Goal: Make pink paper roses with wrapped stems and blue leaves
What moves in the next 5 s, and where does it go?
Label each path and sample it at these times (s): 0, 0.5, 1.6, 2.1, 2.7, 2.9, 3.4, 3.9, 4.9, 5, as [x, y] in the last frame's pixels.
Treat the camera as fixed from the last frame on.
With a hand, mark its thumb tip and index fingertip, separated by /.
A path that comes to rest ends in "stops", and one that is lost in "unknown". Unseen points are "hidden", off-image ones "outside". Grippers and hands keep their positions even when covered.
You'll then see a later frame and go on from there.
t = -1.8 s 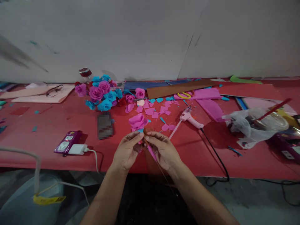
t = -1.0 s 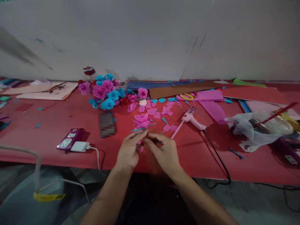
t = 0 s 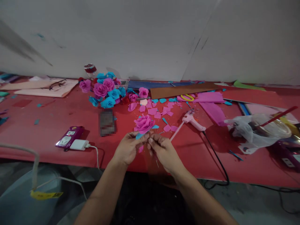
pink paper rose with blue leaves and wire stem: [144, 126] [144, 125] [140, 126] [140, 125] [141, 125] [142, 125] [142, 123] [142, 123] [139, 122] [139, 122]
left hand: [148, 134]/[148, 133] [149, 136]/[147, 136] [150, 133]/[146, 133] [148, 132]/[145, 134] [148, 131]/[145, 133] [149, 132]/[147, 134] [150, 132]/[146, 133] [151, 131]/[148, 134] [148, 128]/[146, 130] [149, 129]/[146, 131]
right hand: [147, 138]/[148, 146] [148, 140]/[148, 149] [147, 143]/[145, 143] [146, 138]/[145, 142] [150, 142]/[147, 143] [149, 140]/[150, 146] [149, 143]/[147, 142] [148, 140]/[148, 143] [152, 142]/[149, 140] [151, 140]/[148, 145]

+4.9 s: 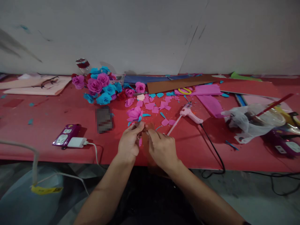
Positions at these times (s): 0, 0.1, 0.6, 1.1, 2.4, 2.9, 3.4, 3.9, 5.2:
right hand: [150, 136]/[147, 135] [148, 134]/[146, 139] [144, 137]/[145, 135] [145, 135]/[146, 139] [147, 133]/[145, 138] [146, 141]/[147, 132] [145, 136]/[145, 141] [145, 138]/[145, 145] [146, 132]/[145, 135]

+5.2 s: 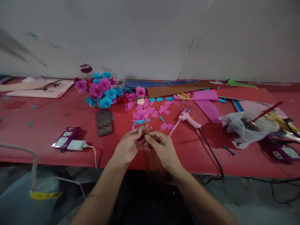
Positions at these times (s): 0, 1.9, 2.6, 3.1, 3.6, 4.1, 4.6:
pink paper rose with blue leaves and wire stem: [140, 118] [151, 110] [133, 120] [135, 121] [139, 118] [137, 120] [137, 117]
right hand: [146, 136]/[144, 138] [152, 128]/[151, 128] [147, 139]/[143, 136] [148, 139]/[144, 136] [148, 137]/[144, 137] [146, 138]/[144, 145] [146, 135]/[144, 142]

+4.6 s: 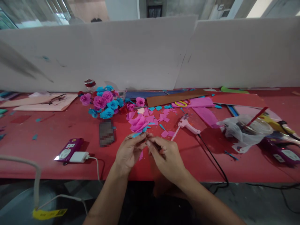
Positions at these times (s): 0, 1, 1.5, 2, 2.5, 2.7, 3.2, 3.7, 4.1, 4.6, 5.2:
pink paper rose with blue leaves and wire stem: [139, 126] [134, 123] [141, 123] [130, 126] [130, 127] [134, 113] [142, 106] [141, 107] [141, 108] [140, 107] [140, 110]
long brown crepe paper strip: [160, 181] [160, 181] [160, 181] [160, 181] [157, 176] [156, 166] [158, 146] [155, 144] [155, 143] [154, 143] [156, 147]
left hand: [145, 134]/[145, 133] [140, 131]/[139, 131] [147, 139]/[148, 137] [141, 142]/[139, 142] [138, 142]/[139, 141] [141, 128]/[140, 127] [148, 119]/[147, 119] [147, 119]/[146, 119] [147, 119]/[146, 119] [146, 118]/[146, 117] [145, 121]/[144, 120]
right hand: [148, 143]/[147, 150] [147, 149]/[145, 150] [149, 145]/[148, 148] [151, 147]/[149, 152] [155, 140]/[155, 141] [150, 127]/[152, 123] [149, 118]/[149, 119] [147, 123]/[147, 123] [146, 124]/[147, 127] [146, 124]/[146, 127] [146, 124]/[146, 125]

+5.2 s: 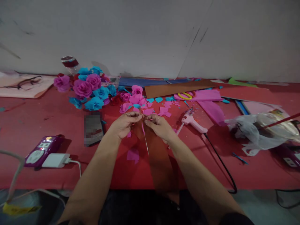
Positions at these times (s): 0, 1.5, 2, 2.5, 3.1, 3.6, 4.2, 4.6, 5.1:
pink paper rose with blue leaves and wire stem: [137, 102] [138, 95] [128, 92] [130, 94] [133, 93] [131, 96] [132, 95] [134, 95] [135, 96]
long brown crepe paper strip: [160, 163] [156, 161] [153, 161] [160, 166] [161, 159] [157, 154] [153, 152] [162, 159] [164, 159]
right hand: [144, 121]/[144, 121] [142, 121]/[143, 121] [139, 130]/[139, 128] [183, 171]/[185, 167] [146, 114]/[147, 118] [146, 115]/[147, 117] [145, 115]/[146, 115] [147, 115]/[147, 116] [145, 116]/[145, 116]

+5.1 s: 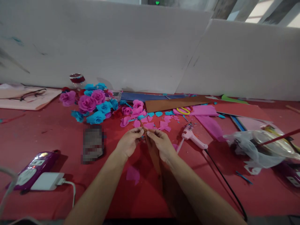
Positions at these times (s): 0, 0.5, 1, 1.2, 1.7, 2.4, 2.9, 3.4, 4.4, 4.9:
long brown crepe paper strip: [168, 181] [169, 183] [169, 183] [169, 183] [168, 183] [168, 184] [168, 184] [168, 186] [175, 187] [169, 197]
left hand: [147, 131]/[145, 130] [148, 131]/[146, 129] [146, 130]/[140, 123] [146, 130]/[140, 123] [145, 129]/[140, 121] [147, 131]/[145, 131] [147, 130]/[146, 131] [147, 130]/[146, 131] [147, 132]/[146, 133] [149, 132]/[147, 134]
right hand: [147, 132]/[147, 131] [148, 132]/[146, 132] [148, 131]/[147, 131] [148, 131]/[148, 131] [148, 131]/[146, 132] [147, 133]/[146, 135] [147, 134]/[147, 135] [146, 135]/[145, 138] [167, 190]/[176, 173] [147, 142]/[148, 146]

